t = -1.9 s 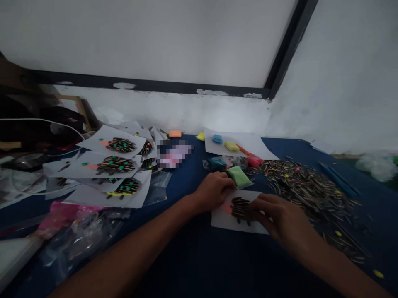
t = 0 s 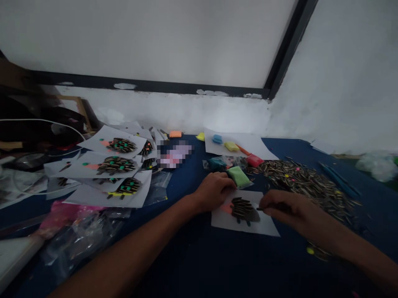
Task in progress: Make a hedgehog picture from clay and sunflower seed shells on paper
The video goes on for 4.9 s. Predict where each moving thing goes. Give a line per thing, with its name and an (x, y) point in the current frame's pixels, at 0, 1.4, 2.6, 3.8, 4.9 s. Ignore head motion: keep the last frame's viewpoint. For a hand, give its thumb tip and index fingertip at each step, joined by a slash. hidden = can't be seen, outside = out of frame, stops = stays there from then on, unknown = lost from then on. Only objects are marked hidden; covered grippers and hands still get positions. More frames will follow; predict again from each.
striped sunflower seed shell: (259, 209) (248, 211) (250, 211) hidden hidden
right hand: (265, 207)/(261, 213) (254, 212)/(249, 221) (271, 190)/(268, 195) (257, 214)/(251, 222) (254, 212)/(251, 221)

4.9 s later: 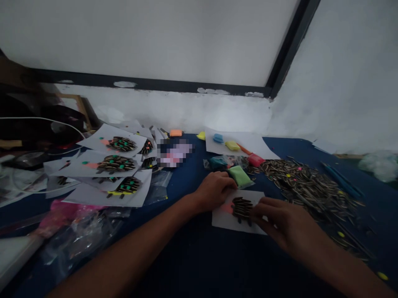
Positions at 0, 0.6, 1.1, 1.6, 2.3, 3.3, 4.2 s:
right hand: (255, 213)/(252, 222) (281, 188)/(274, 188) (283, 203)/(283, 205) (289, 200)/(284, 201) (294, 187)/(283, 183) (272, 185)/(269, 187) (268, 204)/(259, 210)

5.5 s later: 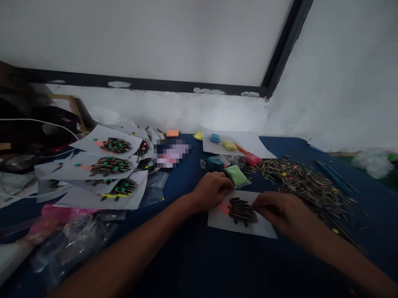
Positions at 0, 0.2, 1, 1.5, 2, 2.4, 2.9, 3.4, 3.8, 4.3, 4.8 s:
striped sunflower seed shell: hidden hidden hidden hidden (268, 201) (258, 213) stops
right hand: (259, 206)/(252, 212) (258, 206)/(252, 214) (286, 195)/(279, 197) (280, 196)/(272, 198) (273, 201)/(268, 205) (266, 213)/(260, 220) (261, 210)/(255, 214) (259, 207)/(257, 217) (273, 195)/(271, 200) (285, 190)/(274, 190) (280, 192)/(274, 194)

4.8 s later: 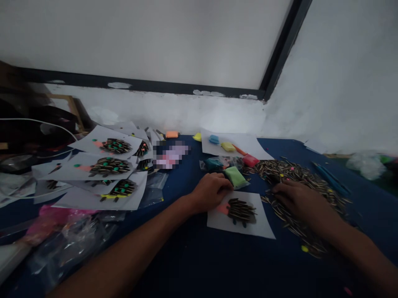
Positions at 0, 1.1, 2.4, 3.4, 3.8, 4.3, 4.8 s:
striped sunflower seed shell: hidden hidden hidden hidden hidden (278, 198) (262, 220)
right hand: (277, 192)/(271, 194) (265, 208)/(263, 213) (257, 210)/(254, 221) (296, 211)/(290, 216) (284, 202)/(279, 206) (278, 198)/(273, 201) (264, 219)/(266, 226)

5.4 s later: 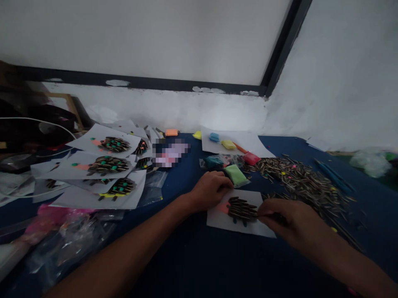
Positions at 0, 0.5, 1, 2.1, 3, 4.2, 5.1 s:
right hand: (263, 214)/(257, 219) (260, 214)/(258, 224) (262, 214)/(257, 219) (261, 215)/(253, 221) (283, 198)/(278, 201) (272, 197)/(267, 201) (274, 195)/(270, 194)

